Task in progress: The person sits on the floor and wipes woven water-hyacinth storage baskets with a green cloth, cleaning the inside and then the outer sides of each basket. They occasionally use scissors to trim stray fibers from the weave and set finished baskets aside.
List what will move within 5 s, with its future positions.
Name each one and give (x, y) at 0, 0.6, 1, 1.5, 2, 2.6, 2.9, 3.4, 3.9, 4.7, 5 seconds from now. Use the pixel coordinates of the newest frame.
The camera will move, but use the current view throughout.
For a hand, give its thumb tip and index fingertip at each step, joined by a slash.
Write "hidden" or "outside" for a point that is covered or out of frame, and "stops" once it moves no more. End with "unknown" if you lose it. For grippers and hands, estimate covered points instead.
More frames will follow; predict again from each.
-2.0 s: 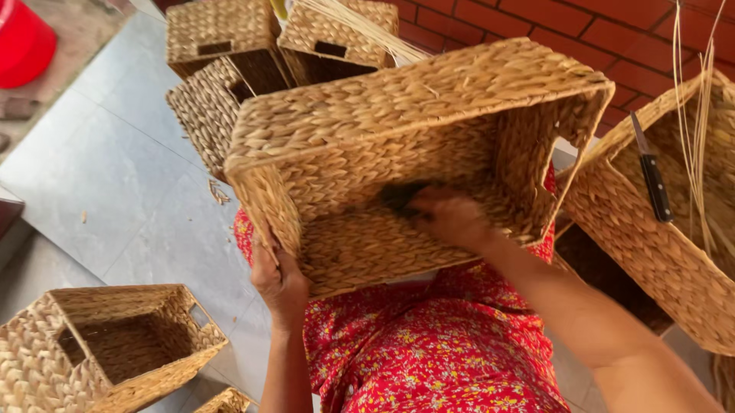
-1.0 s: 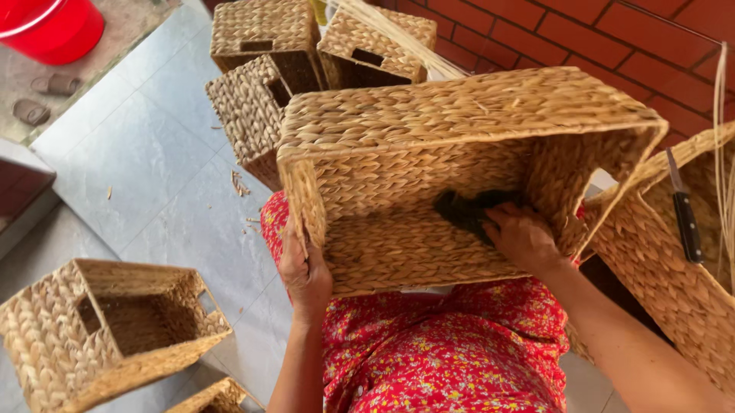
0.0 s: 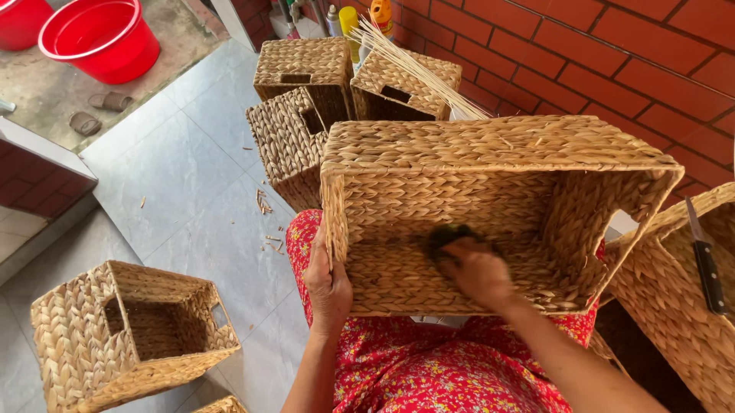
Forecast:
large woven water-hyacinth basket: (485, 216) (487, 215) (480, 214) (486, 216) (458, 230) (456, 229) (462, 222) (460, 212) (463, 209) (456, 201) (449, 200)
green cloth: (457, 245) (497, 242) (373, 256) (450, 250) (495, 250) (401, 277) (500, 252) (397, 168) (460, 161) (480, 166) (371, 198)
left hand: (331, 252)/(326, 219) (332, 256)/(327, 222) (330, 258)/(325, 219) (328, 260)/(324, 226) (324, 271)/(322, 235) (322, 266)/(312, 237) (325, 274)/(311, 228) (318, 264)/(314, 218) (323, 264)/(317, 211) (324, 258)/(322, 211) (319, 264)/(312, 218)
right hand: (444, 264)/(448, 247) (503, 256)/(506, 242) (386, 294)/(375, 272) (442, 276)/(443, 259) (509, 281)/(506, 266) (427, 319)/(413, 301) (503, 252)/(507, 234) (415, 194)/(382, 185) (433, 178)/(436, 157) (460, 199)/(463, 174) (391, 241)/(358, 225)

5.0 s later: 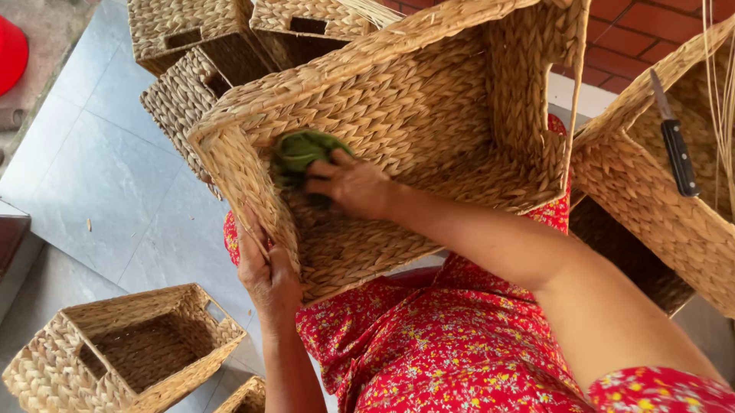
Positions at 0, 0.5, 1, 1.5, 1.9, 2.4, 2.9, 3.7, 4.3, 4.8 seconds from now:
large woven water-hyacinth basket: (393, 138) (396, 140) (378, 139) (370, 136) (351, 149) (346, 150) (325, 140) (339, 155) (345, 152) (351, 156)
green cloth: (308, 161) (439, 131) (415, 162) (425, 163) stops
metal scissors: hidden hidden hidden hidden hidden outside outside (709, 147) (543, 100) (467, 61)
left hand: (273, 250)/(247, 204) (272, 246)/(248, 200) (266, 242)/(236, 202) (403, 133)/(400, 103) (399, 42)/(391, 28) (397, 45)/(399, 37) (374, 38)/(377, 34) (399, 39)/(401, 27) (409, 34)/(414, 29) (415, 28)/(421, 25)
right hand: (349, 196)/(309, 189) (427, 177)/(421, 148) (436, 185)/(434, 146) (450, 198)/(448, 180) (441, 205)/(441, 188) (443, 208)/(436, 193) outside outside (552, 134)/(554, 75) (481, 69)/(509, 34)

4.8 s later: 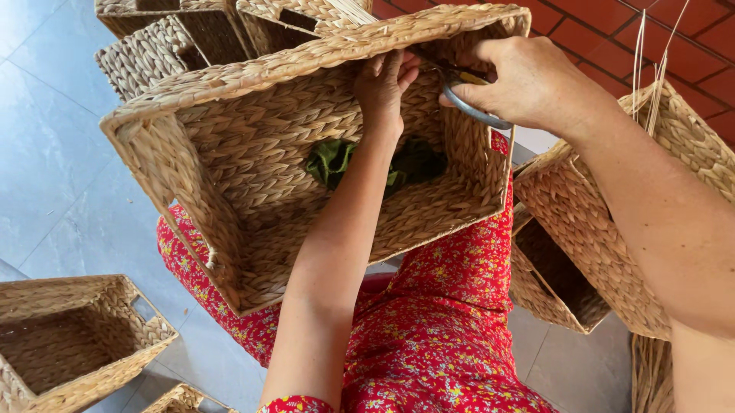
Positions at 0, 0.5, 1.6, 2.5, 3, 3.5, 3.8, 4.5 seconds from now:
large woven water-hyacinth basket: (322, 155) (325, 155) (319, 149) (319, 149) (319, 149) (324, 153) (332, 155) (361, 153)
green cloth: (388, 166) (388, 166) (388, 166) (388, 166) (388, 166) (368, 180) (370, 174) (286, 220)
metal scissors: (454, 78) (450, 74) hidden outside outside hidden hidden hidden
left hand: (396, 46)/(401, 45) (396, 47)/(400, 45) (428, 94)/(426, 93) (458, 232)/(486, 222) (464, 235)/(488, 218) (463, 263)/(474, 243) (398, 266)/(413, 250) (233, 254)/(211, 218)
right hand: (455, 93)/(480, 68) (454, 87)/(460, 60) unknown

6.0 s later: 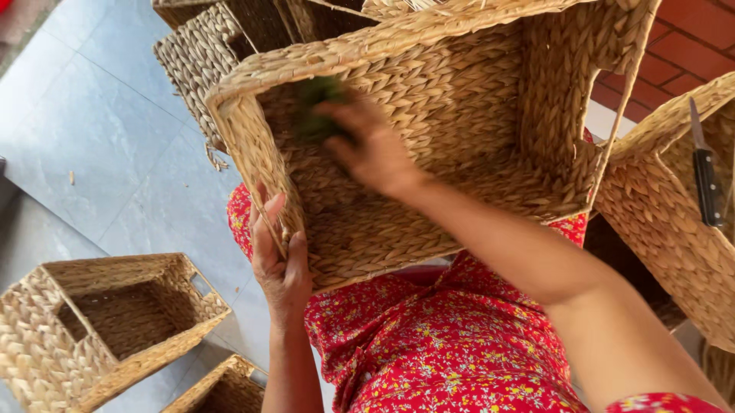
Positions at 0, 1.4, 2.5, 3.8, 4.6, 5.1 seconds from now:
large woven water-hyacinth basket: (425, 128) (430, 133) (419, 136) (418, 132) (350, 129) (332, 126)
green cloth: (322, 111) (465, 67) (415, 166) (463, 154) stops
left hand: (299, 237)/(282, 199) (300, 242)/(291, 204) (300, 240)/(291, 204) (297, 242)/(285, 210) (264, 249)/(253, 230) (247, 236)/(228, 215)
right hand: (340, 143)/(333, 110) (463, 91)/(450, 53) (434, 182)/(421, 162) (398, 63)/(409, 62) outside outside

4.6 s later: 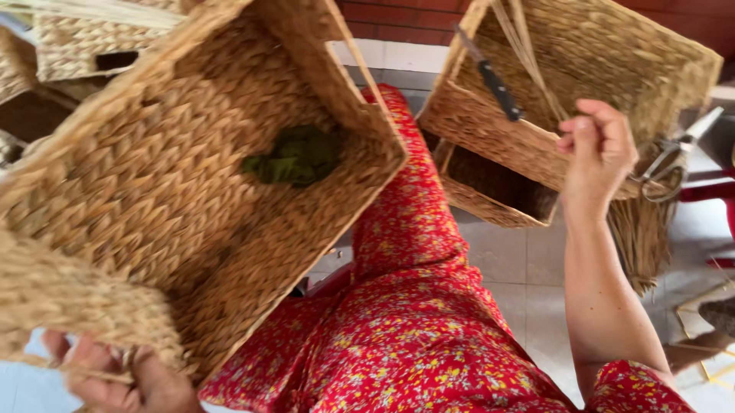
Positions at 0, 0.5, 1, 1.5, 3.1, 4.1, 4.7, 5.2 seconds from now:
large woven water-hyacinth basket: (184, 184) (173, 188) (204, 182) (211, 178) (220, 175) (203, 187) (198, 191) (193, 195)
metal scissors: (678, 153) (676, 147) (581, 175) (236, 120) (232, 116) (716, 124) (678, 156) hidden
left hand: (135, 358)/(105, 349) (122, 350)/(78, 346) (146, 333)/(96, 323) (158, 341)/(110, 321) (161, 337)/(115, 321) (124, 362)/(105, 354) unknown
right hand: (584, 119)/(582, 109) (666, 165)/(687, 154) (540, 154)/(572, 118) (278, 137)/(253, 96) (276, 133)/(242, 95) (688, 147)/(719, 121) (654, 161)/(681, 171) (526, 132)/(525, 122)

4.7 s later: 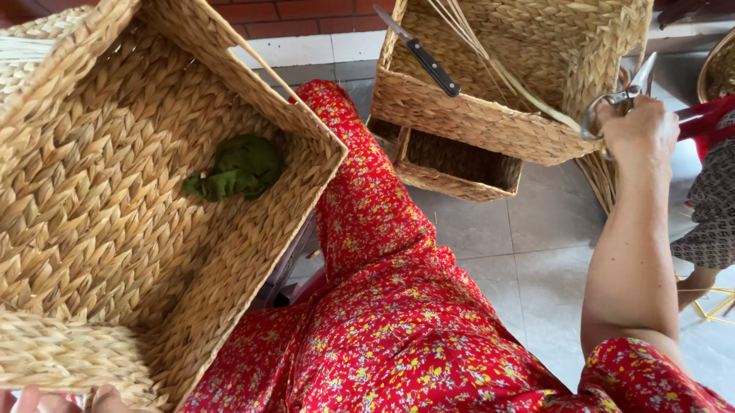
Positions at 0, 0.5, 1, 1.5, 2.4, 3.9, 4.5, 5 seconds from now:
large woven water-hyacinth basket: (141, 218) (134, 223) (151, 204) (164, 189) (154, 196) (156, 191) (165, 195) (169, 192)
green cloth: (238, 168) (238, 168) (220, 182) (130, 223) (182, 127) (200, 254) (114, 215) (212, 80)
right hand: (602, 108)/(630, 113) (458, 101)/(456, 91) (238, 197)/(200, 165) (168, 187)/(111, 203) (199, 116)/(156, 126) (221, 244)/(195, 252) (122, 257)/(61, 258) (224, 92)/(204, 81)

